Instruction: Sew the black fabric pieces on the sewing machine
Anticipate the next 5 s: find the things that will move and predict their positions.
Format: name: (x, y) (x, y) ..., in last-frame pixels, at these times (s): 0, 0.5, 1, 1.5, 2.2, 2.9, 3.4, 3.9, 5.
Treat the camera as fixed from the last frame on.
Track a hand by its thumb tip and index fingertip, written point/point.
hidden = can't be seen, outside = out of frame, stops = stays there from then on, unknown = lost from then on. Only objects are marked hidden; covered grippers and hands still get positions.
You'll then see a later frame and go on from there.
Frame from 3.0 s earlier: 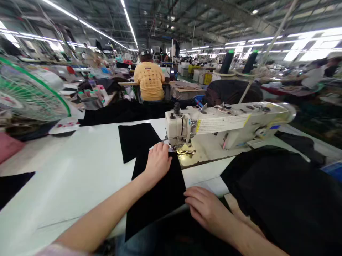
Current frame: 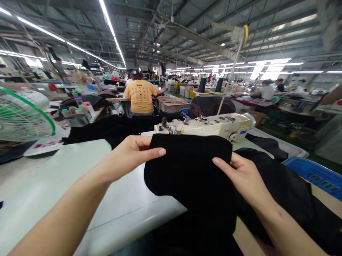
black fabric piece: (191, 178) (177, 213) (165, 209) (159, 197) (159, 193) (161, 188) (167, 188) (146, 191) (149, 198)
right hand: (214, 159)/(212, 159) (241, 207)/(233, 200) (186, 190)/(194, 199) (178, 172)/(180, 173) (191, 167)/(192, 164) (192, 165)/(193, 165) (193, 162)/(194, 165) (181, 195)/(182, 190) (182, 206)/(176, 211)

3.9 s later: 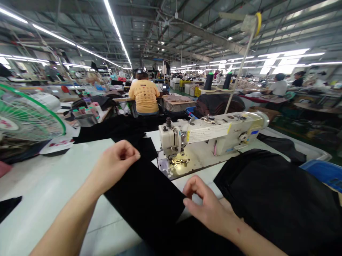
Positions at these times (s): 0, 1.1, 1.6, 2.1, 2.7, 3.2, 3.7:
black fabric piece: (149, 198) (153, 202) (152, 176) (147, 153) (143, 151) (130, 149) (130, 154)
black fabric piece: (275, 196) (275, 196) (275, 196) (275, 196) (275, 196) (253, 182) (264, 195)
left hand: (142, 159)/(132, 161) (167, 162)/(166, 158) (172, 205)/(181, 201) (168, 174)/(172, 171) (161, 159)/(162, 153) (146, 159)/(142, 149) (169, 179)/(172, 175)
right hand: (187, 201)/(187, 195) (187, 210)/(181, 215) (183, 201)/(176, 201) (175, 171)/(173, 174) (213, 177)/(205, 174) (237, 184)/(238, 188) (252, 170)/(247, 170)

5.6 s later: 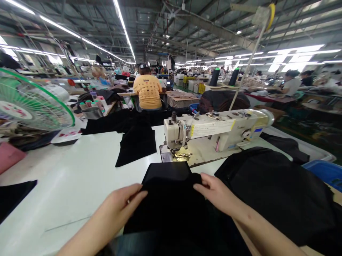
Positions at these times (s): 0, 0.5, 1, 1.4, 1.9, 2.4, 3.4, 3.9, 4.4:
black fabric piece: (170, 201) (164, 187) (158, 181) (158, 179) (158, 177) (182, 167) (160, 196) (160, 186) (159, 180)
left hand: (148, 194)/(138, 205) (150, 169)/(151, 167) (148, 162)/(148, 164) (147, 161)/(145, 161) (147, 159)/(144, 163) (149, 159)/(138, 162) (169, 161)/(169, 161) (170, 156)/(170, 153) (176, 182)/(178, 178)
right hand: (195, 184)/(199, 190) (187, 166)/(189, 167) unknown

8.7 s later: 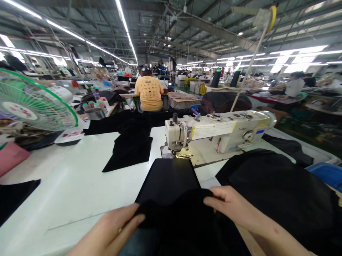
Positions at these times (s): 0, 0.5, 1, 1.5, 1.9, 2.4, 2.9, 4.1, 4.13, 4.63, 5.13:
black fabric piece: (171, 199) (171, 183) (168, 183) (169, 183) (169, 181) (182, 172) (159, 182) (158, 186) (158, 184) (158, 160) (154, 146)
left hand: (144, 209)/(141, 215) (157, 165)/(157, 164) (153, 166)/(154, 162) (149, 162)/(147, 162) (150, 161)/(146, 165) (148, 160)/(139, 161) (140, 145)/(140, 145) (175, 173)/(176, 172) (177, 180)/(178, 181) (174, 179)/(180, 178) (171, 160)/(175, 159)
right hand: (202, 197)/(210, 210) (189, 166)/(191, 169) (201, 168)/(203, 165) (206, 163)/(205, 161) (207, 163)/(207, 161) (205, 161)/(207, 162) (192, 201)/(192, 197) (192, 203)/(184, 202) (192, 204)/(183, 202) (183, 179)/(178, 178) (179, 164)/(174, 162)

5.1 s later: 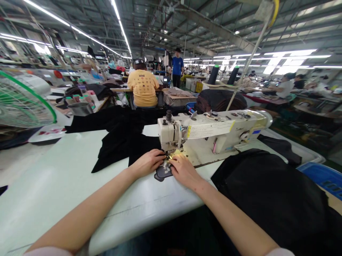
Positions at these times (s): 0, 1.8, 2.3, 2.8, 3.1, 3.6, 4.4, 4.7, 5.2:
black fabric piece: (144, 148) (116, 163) stops
black fabric piece: (270, 196) (188, 178) (185, 129) (166, 205) (164, 191) (173, 195) (177, 188) (179, 186) (180, 186)
left hand: (164, 162)/(168, 160) (174, 175)/(165, 168) unknown
right hand: (173, 167)/(168, 164) (214, 189)/(212, 168) (268, 143)/(260, 136) (201, 213)/(202, 223) (184, 173)/(187, 175) (194, 175)/(194, 170) (204, 167)/(201, 162) (204, 167)/(203, 164) (204, 167)/(204, 165)

